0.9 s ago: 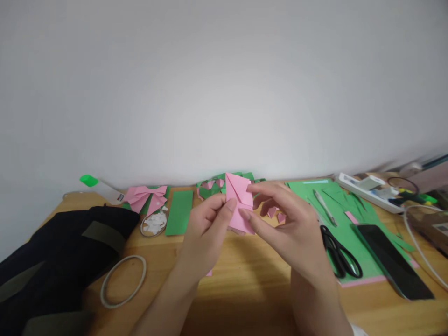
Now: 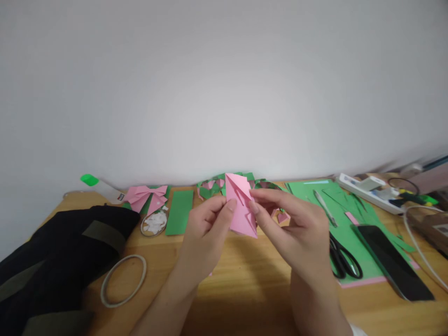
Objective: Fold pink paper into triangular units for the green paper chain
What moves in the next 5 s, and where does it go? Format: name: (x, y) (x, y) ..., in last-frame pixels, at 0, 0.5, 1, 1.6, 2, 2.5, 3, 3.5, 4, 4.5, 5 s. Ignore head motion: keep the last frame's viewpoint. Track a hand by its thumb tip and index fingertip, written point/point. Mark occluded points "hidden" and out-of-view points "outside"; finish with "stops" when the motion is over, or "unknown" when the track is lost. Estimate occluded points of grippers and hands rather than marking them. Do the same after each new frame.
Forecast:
folded pink paper unit: (241, 205) (242, 205) (240, 204) (243, 206) (242, 206) (245, 208) (241, 207) (242, 210) (247, 228) (247, 215) (246, 222)
left hand: (237, 200)/(231, 224) (238, 200)/(231, 225) (242, 203)/(250, 209) (245, 204)/(257, 210) (242, 204)/(256, 208) (253, 228)/(265, 210) (247, 217)/(254, 198) (239, 210)/(251, 198) (242, 221)/(250, 235) (242, 207)/(243, 215) (236, 211)/(237, 221)
right hand: (253, 204)/(248, 197) (254, 202)/(248, 198) (253, 205)/(247, 199) (259, 202)/(255, 202) (256, 205)/(253, 202) (258, 207)/(255, 205) (260, 208)/(250, 205) (263, 200)/(257, 193) (253, 205)/(248, 192) (264, 198)/(262, 195) (258, 216)/(254, 218)

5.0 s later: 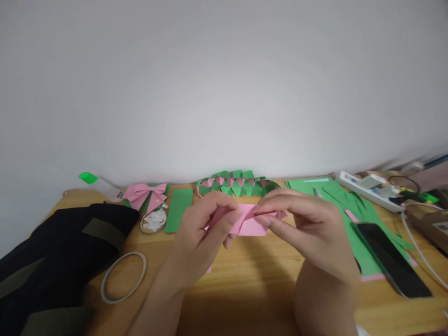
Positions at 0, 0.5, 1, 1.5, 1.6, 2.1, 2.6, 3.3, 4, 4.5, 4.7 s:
folded pink paper unit: (246, 219) (247, 201) (246, 204) (244, 203) (244, 203) (247, 205) (249, 221) (251, 211) (256, 221) (254, 209) (254, 221)
left hand: (237, 208)/(237, 219) (237, 206)/(236, 209) (232, 203)/(236, 201) (233, 205)/(230, 202) (231, 203)/(227, 199) (236, 208)/(241, 203) (236, 211)/(252, 206) (240, 214)/(241, 203) (244, 213)/(242, 228) (247, 207)/(242, 218) (252, 211)/(239, 228)
right hand: (259, 213)/(255, 216) (263, 205)/(266, 203) (253, 205)/(249, 219) (253, 200)/(249, 222) (251, 203)/(245, 213) (256, 201)/(253, 202) (260, 204)/(258, 205) (249, 211)/(248, 203) (255, 211)/(254, 222) (256, 197)/(255, 217) (258, 207)/(266, 227)

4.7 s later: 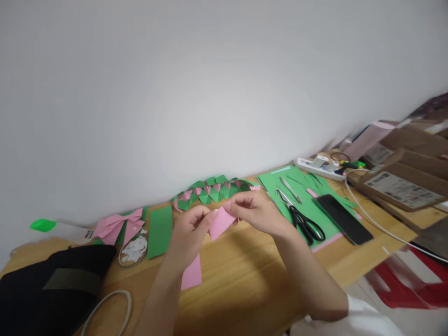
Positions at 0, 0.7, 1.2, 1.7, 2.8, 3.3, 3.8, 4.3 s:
folded pink paper unit: (221, 222) (214, 271) (221, 268) (228, 263) (213, 260) hidden hidden hidden
white tape roll: (106, 319) (106, 319) (106, 319) (106, 319) (106, 319) (108, 322) (131, 303) (168, 288)
left hand: (218, 214)/(210, 232) (215, 261)/(221, 264) (224, 264)/(223, 257) (222, 282)/(232, 257) (158, 287)/(163, 284) (133, 316)/(133, 321) (126, 331)/(125, 331) (162, 307)/(162, 279)
right hand: (220, 209)/(233, 225) (227, 264)/(224, 266) (237, 265)/(232, 267) (234, 258)/(232, 263) (229, 249)/(220, 246) (185, 282)/(180, 281) (138, 278)/(119, 296) (170, 260)/(164, 269)

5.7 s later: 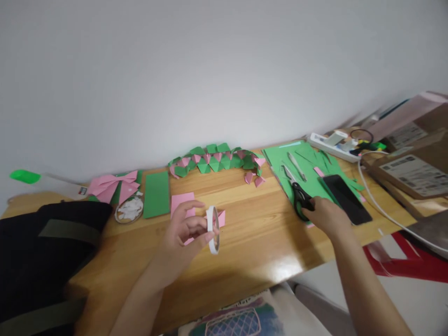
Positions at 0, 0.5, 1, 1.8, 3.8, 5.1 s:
folded pink paper unit: (221, 219) (221, 219) (221, 219) (221, 219) (221, 219) (210, 226)
white tape roll: (213, 230) (215, 232) (206, 227) (209, 226) (118, 260) (117, 262)
black-handled scissors: (300, 194) (297, 211) (290, 244) (273, 223) hidden (309, 203)
left hand: (215, 231)/(203, 209) (222, 230)/(215, 209) (211, 220)/(208, 205) (213, 221)/(217, 204) (152, 242)/(151, 228) (210, 227)/(213, 198)

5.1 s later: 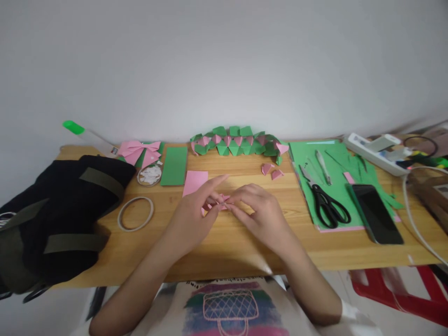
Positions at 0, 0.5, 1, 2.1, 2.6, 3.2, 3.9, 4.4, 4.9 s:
folded pink paper unit: (220, 202) (221, 202) (221, 190) (222, 156) (225, 156) (228, 158) (238, 173) (237, 177) (237, 172)
small white tape piece: hidden hidden hidden (226, 121) (231, 123) (265, 122) (258, 137) (252, 182) (254, 175)
left hand: (220, 203)/(228, 177) (205, 201)/(214, 190) (213, 195)/(211, 181) (233, 152)/(230, 162) (229, 148)/(235, 161) (247, 154)/(248, 169) (244, 170)/(260, 177) (247, 172)/(256, 182) (244, 174)/(258, 181)
right hand: (228, 204)/(226, 206) (236, 198)/(228, 180) (239, 190)/(233, 171) (246, 159)/(230, 129) (252, 161)/(237, 131) (257, 168)/(258, 118) (292, 169)/(280, 133) (258, 182)/(259, 183) (264, 174)/(262, 174)

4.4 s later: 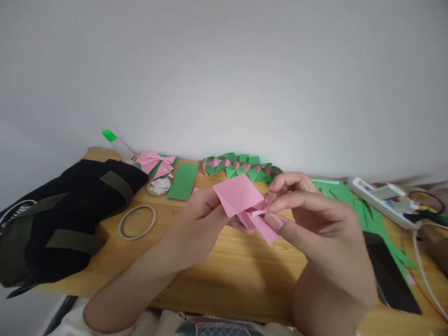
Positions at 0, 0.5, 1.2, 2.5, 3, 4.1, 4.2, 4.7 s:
folded pink paper unit: (246, 206) (247, 202) (248, 202) (247, 198) (243, 191) (247, 202) (247, 202) (251, 199)
left hand: (256, 204)/(264, 214) (252, 205)/(265, 214) (256, 203)/(261, 214) (257, 191)/(262, 199) (255, 192)/(261, 203) (264, 205)/(243, 216) (262, 203)/(246, 214) (247, 187)/(245, 169)
right hand: (264, 214)/(266, 216) (270, 208)/(269, 208) (269, 208)/(262, 208) (267, 204)/(254, 203) (260, 204)/(252, 191) (260, 203)/(257, 223) (262, 203)/(260, 225) (267, 204)/(271, 197)

